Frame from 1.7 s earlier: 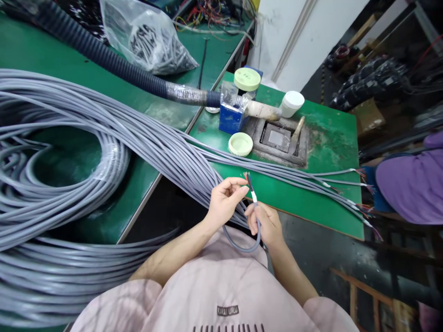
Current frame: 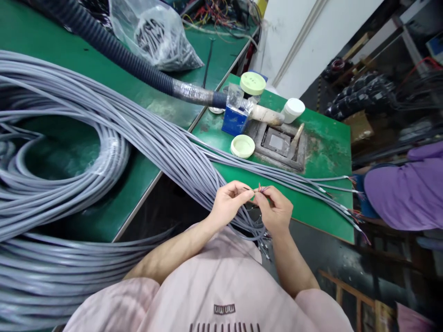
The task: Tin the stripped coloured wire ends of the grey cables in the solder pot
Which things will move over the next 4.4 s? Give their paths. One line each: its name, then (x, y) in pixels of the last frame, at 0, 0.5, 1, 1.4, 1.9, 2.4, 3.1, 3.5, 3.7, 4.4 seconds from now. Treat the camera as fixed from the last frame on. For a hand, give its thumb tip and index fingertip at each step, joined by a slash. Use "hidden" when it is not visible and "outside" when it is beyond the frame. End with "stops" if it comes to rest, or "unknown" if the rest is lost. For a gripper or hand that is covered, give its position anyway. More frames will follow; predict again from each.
grey cable with white sleeve and coloured wire ends: (269, 203) (271, 187) (280, 172) (283, 170) (300, 167) (298, 168) (281, 171) (280, 172) (285, 169) (295, 166)
left hand: (256, 192)/(250, 194) (245, 178)/(244, 179) (241, 185)/(242, 185) stops
right hand: (257, 194)/(255, 197) (256, 160)/(257, 167) (247, 142)/(250, 148) (255, 139)/(260, 145) (287, 139)/(289, 145) (286, 142)/(286, 146) (251, 139)/(256, 146) (249, 142)/(250, 147) (258, 138)/(262, 146) (286, 142)/(287, 148)

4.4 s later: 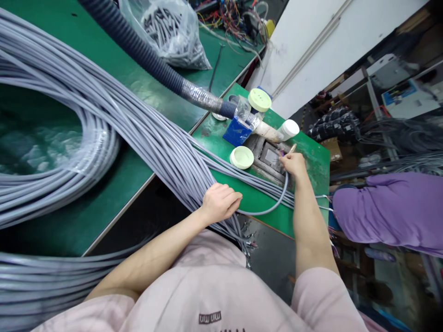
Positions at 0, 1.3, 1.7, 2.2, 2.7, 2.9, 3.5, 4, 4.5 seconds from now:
grey cable with white sleeve and coloured wire ends: (287, 183) (254, 217) (254, 218) (256, 220) (253, 219) (254, 219) (257, 218) stops
left hand: (240, 198)/(240, 197) (246, 199)/(240, 192) (243, 196)/(241, 192) (243, 194)/(238, 192) (253, 207)/(241, 195) (253, 207)/(241, 196) (251, 205)/(247, 205) (255, 208)/(252, 208) (255, 206)/(251, 208)
right hand: (281, 159)/(281, 164) (240, 191)/(243, 202) (241, 191)/(245, 203) (250, 200)/(243, 200) (246, 196)/(241, 198) (246, 196)/(241, 198) (253, 196)/(248, 194) (254, 198)/(250, 195) (253, 200)/(249, 194)

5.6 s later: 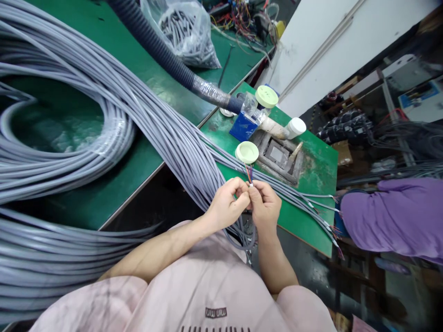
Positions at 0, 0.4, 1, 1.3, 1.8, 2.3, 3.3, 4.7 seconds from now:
left hand: (246, 194)/(244, 200) (249, 192)/(248, 199) (244, 191)/(243, 197) (238, 183)/(238, 189) (245, 190)/(246, 194) (246, 188)/(245, 194) (240, 192)/(243, 198) (241, 181)/(241, 187)
right hand: (251, 186)/(246, 185) (253, 185)/(247, 184) (249, 185)/(245, 183) (249, 184)/(244, 184) (251, 181)/(245, 182) (251, 182)/(246, 182) (256, 178)/(250, 179) (251, 179)/(245, 180)

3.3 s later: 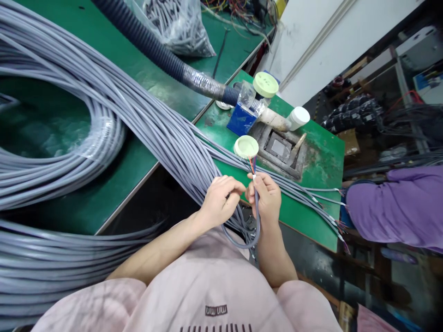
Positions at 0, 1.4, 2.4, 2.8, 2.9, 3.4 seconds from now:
grey cable with white sleeve and coloured wire ends: (257, 198) (250, 200) (247, 201) (250, 202) (249, 203) (249, 208)
left hand: (238, 190)/(242, 197) (239, 180)/(239, 186) (239, 173)/(237, 172) (238, 175)/(234, 177) (247, 187)/(243, 187) (251, 194)/(258, 194)
right hand: (255, 175)/(249, 177) (249, 177)/(243, 177) (246, 181)/(241, 182) (248, 189)/(250, 177) (249, 189)/(251, 176) (257, 191)/(250, 182)

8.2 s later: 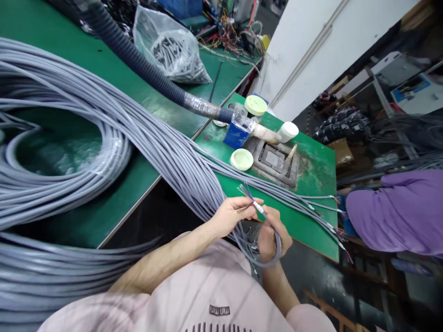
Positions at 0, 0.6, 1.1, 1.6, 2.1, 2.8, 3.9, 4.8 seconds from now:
grey cable with white sleeve and coloured wire ends: (269, 219) (256, 222) (256, 221) (256, 223) (291, 252) (306, 201) (302, 200) (302, 200)
grey cable with white sleeve and coloured wire ends: hidden hidden hidden hidden hidden (251, 245) (260, 224) (254, 224)
left hand: (259, 205)/(263, 201) (250, 201)/(237, 212) (249, 200)/(237, 212) (248, 200)/(237, 213) (260, 201)/(261, 199) (273, 202)/(273, 196) (260, 216)/(260, 214) (249, 199)/(245, 203)
right hand: (266, 228)/(264, 216) (254, 224)/(250, 218) (254, 223)/(249, 216) (254, 224)/(250, 215) (280, 249)/(283, 237) (250, 245)/(245, 238) (254, 234)/(245, 236) (253, 227)/(245, 227)

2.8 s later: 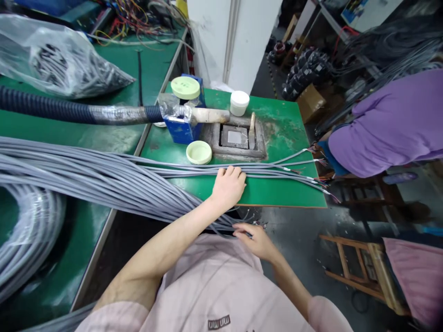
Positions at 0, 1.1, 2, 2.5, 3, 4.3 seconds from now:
grey cable with white sleeve and coloured wire ends: (239, 231) (230, 214) (223, 217) (221, 219) (226, 214) (213, 218)
left hand: (244, 183)/(243, 177) (221, 208)/(226, 204) (203, 197)/(205, 200) (199, 200)/(204, 203) (199, 193)/(201, 194) (203, 196)/(200, 199)
right hand: (237, 233)/(231, 228) (228, 225)/(222, 230) (225, 219)/(220, 222) (224, 222)/(218, 224) (224, 216)/(220, 219) (213, 220)/(210, 221)

